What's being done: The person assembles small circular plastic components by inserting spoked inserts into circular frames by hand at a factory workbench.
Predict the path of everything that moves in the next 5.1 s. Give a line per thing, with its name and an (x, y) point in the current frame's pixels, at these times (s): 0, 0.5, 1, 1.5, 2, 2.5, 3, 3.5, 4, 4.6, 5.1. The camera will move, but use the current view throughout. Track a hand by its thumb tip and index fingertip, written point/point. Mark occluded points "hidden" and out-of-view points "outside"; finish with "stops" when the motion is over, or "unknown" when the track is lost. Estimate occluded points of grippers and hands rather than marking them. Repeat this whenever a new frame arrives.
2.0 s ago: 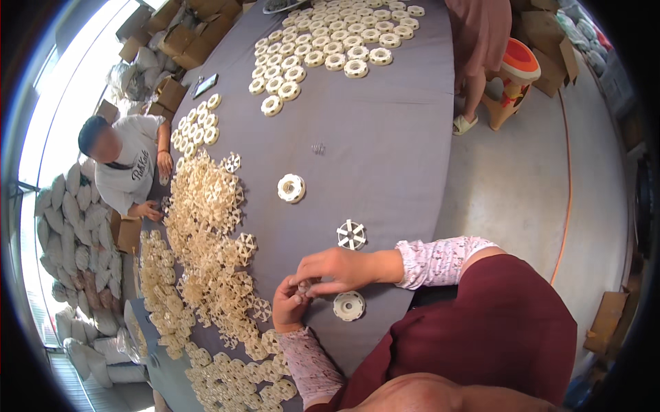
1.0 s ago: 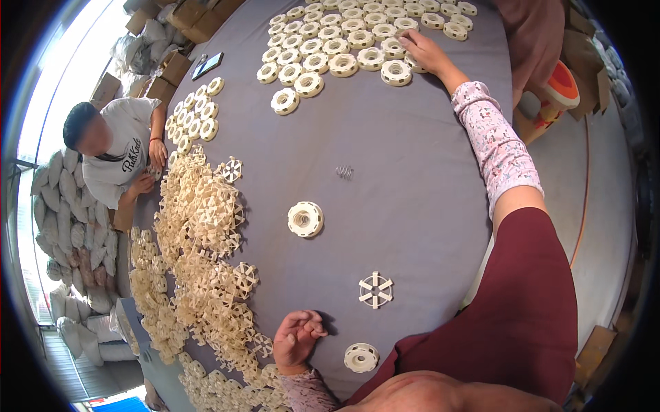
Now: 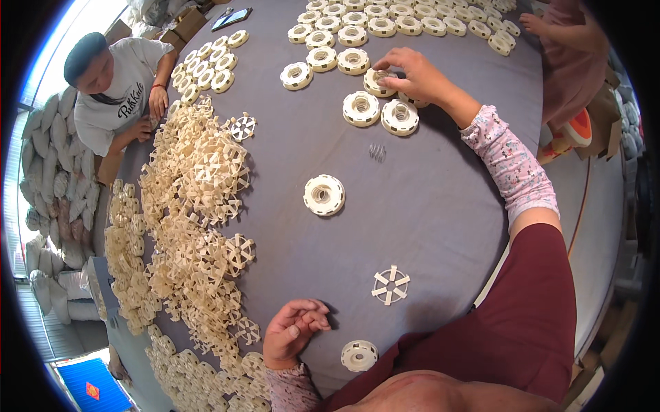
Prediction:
cream circular plastic frame: hidden hidden hidden (446, 42) (434, 150) (386, 211) (375, 215) stops
cream circular plastic frame: hidden hidden hidden (467, 41) (452, 125) (404, 171) (393, 178) stops
cream spoked plastic insert: hidden hidden hidden hidden hidden (242, 244) (242, 244) (242, 244) (242, 244) (293, 296) (309, 316)
small metal coil spring: (377, 152) (368, 168) hidden hidden hidden hidden hidden (401, 171) hidden hidden hidden
left hand: (293, 330)/(311, 304) (288, 333)/(306, 306) (285, 330)/(303, 303) (294, 320)/(315, 294) (305, 300)/(321, 277) (317, 292)/(335, 270) (307, 298)/(325, 274) (306, 304)/(324, 278) (320, 293)/(338, 277) (318, 307)/(317, 286) (272, 320)/(275, 303)
right hand: (383, 82)/(379, 69) (373, 176)/(360, 164) (442, 24)/(446, 17) (451, 47)/(448, 39) (446, 154)/(439, 141) (402, 214)/(391, 200) (428, 167)/(428, 152) (400, 174)/(401, 155) (272, 252)/(247, 222) (313, 303)/(288, 272) (329, 310)/(299, 292)

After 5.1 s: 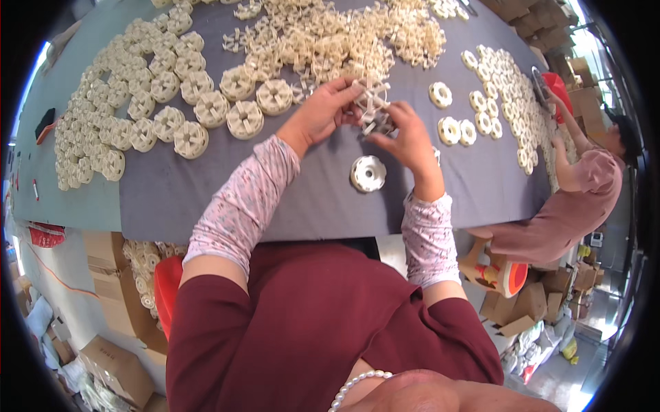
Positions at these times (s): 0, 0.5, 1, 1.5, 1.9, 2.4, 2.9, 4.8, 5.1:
cream circular plastic frame: (368, 174) (368, 171) (363, 148) (369, 150) (361, 176) (366, 175) (362, 178) (304, 124) (304, 124)
cream circular plastic frame: (440, 95) (440, 95) (440, 95) (440, 95) (440, 95) (440, 95) (440, 95) (399, 113) (372, 172)
cream spoked plastic insert: (375, 116) (401, 184) (396, 187) (396, 187) (396, 187) (396, 187) (401, 183) (304, 124) (304, 124)
cream spoked plastic insert: (369, 97) (375, 136) (359, 110) stops
small metal coil spring: hidden hidden hidden (449, 148) (365, 175) (367, 176) (362, 179) hidden hidden
left hand: (359, 89)/(368, 87) (377, 166)/(379, 132) (353, 166)/(369, 135) (363, 168)/(367, 133) (357, 196)/(363, 158) (359, 196)/(367, 159) (353, 204)/(362, 162) (360, 154)/(368, 124) (360, 201)/(365, 144)
right hand: (374, 133)/(381, 103) (392, 204)/(407, 172) (479, 150)/(480, 146) (448, 157)/(453, 141) (371, 186)/(373, 170) (379, 189)/(380, 165) (396, 207)/(402, 172) (394, 125)/(398, 100) (370, 192)/(371, 152)

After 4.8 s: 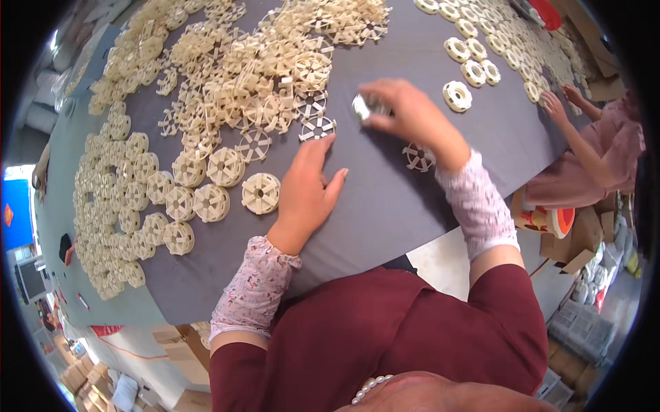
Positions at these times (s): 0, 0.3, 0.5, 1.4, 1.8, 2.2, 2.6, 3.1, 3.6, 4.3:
cream circular plastic frame: (369, 107) (357, 199) (356, 200) (359, 202) (359, 203) (357, 205) (359, 203) (359, 203) (292, 195) (257, 175)
cream spoked plastic insert: (419, 156) (419, 156) (419, 156) (420, 152) (404, 171) (388, 185) (390, 184) (360, 203) (293, 195) (257, 175)
left hand: (342, 178)/(335, 142) (359, 231)/(339, 169) (362, 228)/(346, 170) (365, 219)/(365, 193) (361, 217)/(365, 191) (360, 221)/(363, 190) (361, 217)/(364, 192) (355, 214)/(357, 180) (307, 209)/(291, 172) (397, 192)/(410, 164)
right hand: (370, 123)/(363, 90) (366, 217)/(349, 177) (370, 215)/(357, 185) (423, 170)/(425, 134) (408, 191)/(409, 153) (391, 209)/(392, 167) (393, 204)/(397, 165) (371, 224)/(368, 185) (350, 179)/(337, 154) (424, 111)/(431, 94)

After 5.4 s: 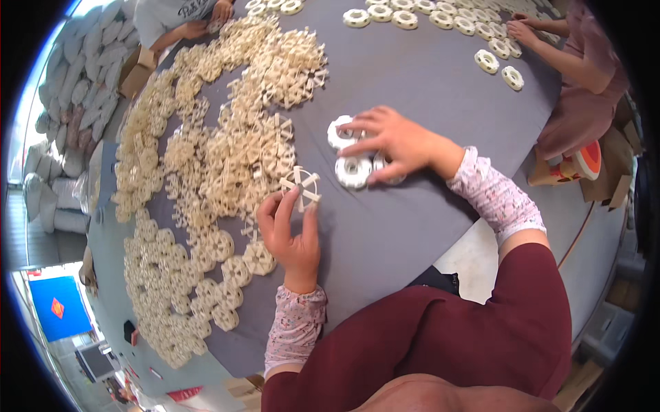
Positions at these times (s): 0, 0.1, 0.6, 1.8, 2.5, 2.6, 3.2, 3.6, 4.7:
cream circular plastic frame: (354, 170) (348, 201) (344, 206) (349, 262) (345, 281) (324, 282) (251, 298) stops
cream circular plastic frame: (389, 170) (385, 195) (380, 204) stops
cream circular plastic frame: (345, 133) (336, 164) (333, 166) (333, 166) (333, 166) (333, 166) (333, 166) (333, 166) (348, 259)
cream spoked plastic insert: (300, 188) (320, 223) (424, 188) (377, 249) (347, 280) (325, 281) (251, 298) stops
cream spoked plastic insert: hidden hidden hidden hidden hidden hidden (304, 185) (335, 138) (404, 226)
left hand: (311, 203)/(293, 188) (326, 238)/(298, 221) (371, 213)/(333, 187) (357, 272)/(347, 256) (352, 284)/(341, 256) (327, 290)/(312, 266) (346, 275)/(337, 259) (322, 183)/(277, 159) (356, 268)/(348, 252)
right hand: (372, 172)/(345, 147) (371, 211)/(337, 184) (436, 200)/(425, 177) (398, 259)/(379, 229) (368, 281)/(342, 259) (353, 271)/(327, 254) (323, 198)/(318, 188) (368, 136)/(353, 129) (422, 240)/(404, 203)

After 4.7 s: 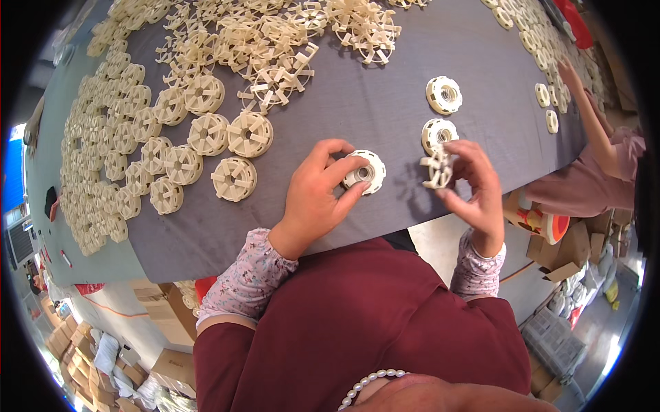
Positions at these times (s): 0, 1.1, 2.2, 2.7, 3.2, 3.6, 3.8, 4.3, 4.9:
cream circular plastic frame: (439, 136) (439, 136) (365, 175) (365, 179) (361, 176) (362, 179) (362, 178) (342, 168) (290, 138)
cream circular plastic frame: (363, 172) (354, 177) (272, 151) stops
cream spoked plastic insert: (438, 168) (353, 177) (272, 151) stops
cream spoked plastic insert: hidden hidden (414, 143) (423, 159) (371, 182) (367, 181) (366, 180) (342, 168) (290, 138)
cream spoked plastic insert: hidden hidden hidden hidden hidden hidden hidden (381, 43) (455, 33)
left hand: (360, 187)/(363, 165) (356, 203)/(359, 158) (367, 199)/(370, 150) (362, 193)/(366, 169) (352, 195)/(344, 155) (357, 194)/(354, 155) (358, 194)/(353, 154) (344, 190)/(337, 141) (431, 145)/(432, 100)
right hand: (441, 191)/(446, 147) (378, 214)/(383, 161) (405, 166)/(407, 121) (425, 182)/(430, 138) (386, 200)/(374, 159) (389, 196)/(363, 158) (389, 191)/(360, 157) (378, 176)/(373, 119) (447, 50)/(463, 25)

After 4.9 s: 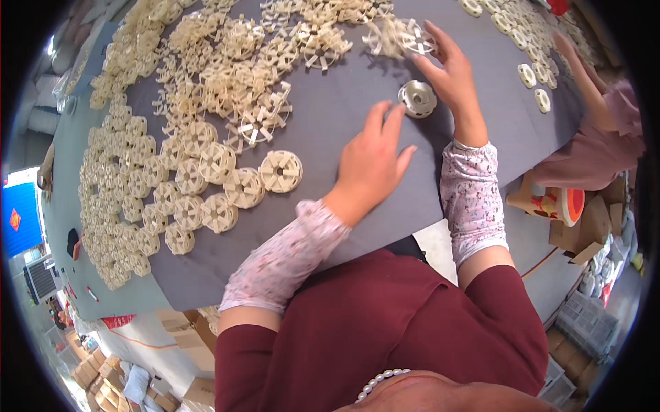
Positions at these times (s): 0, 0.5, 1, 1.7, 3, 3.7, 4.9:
cream circular plastic frame: (417, 99) (385, 153) (355, 189) stops
cream spoked plastic insert: (417, 38) (429, 100) (394, 120) (380, 87) (392, 77) stops
cream spoked plastic insert: (392, 37) (417, 89) (374, 109) (323, 102) (323, 102) (323, 102) hidden
left hand: (413, 155)/(404, 111) (393, 176)/(383, 127) (370, 120)/(352, 107) (311, 72)/(307, 49) (112, 147)/(108, 88) (95, 157)/(93, 106) (105, 157)/(112, 101)
right hand: (414, 56)/(424, 26) (431, 122)/(434, 79) (404, 140)/(398, 97) (387, 108)/(384, 74) (400, 93)/(393, 62) stops

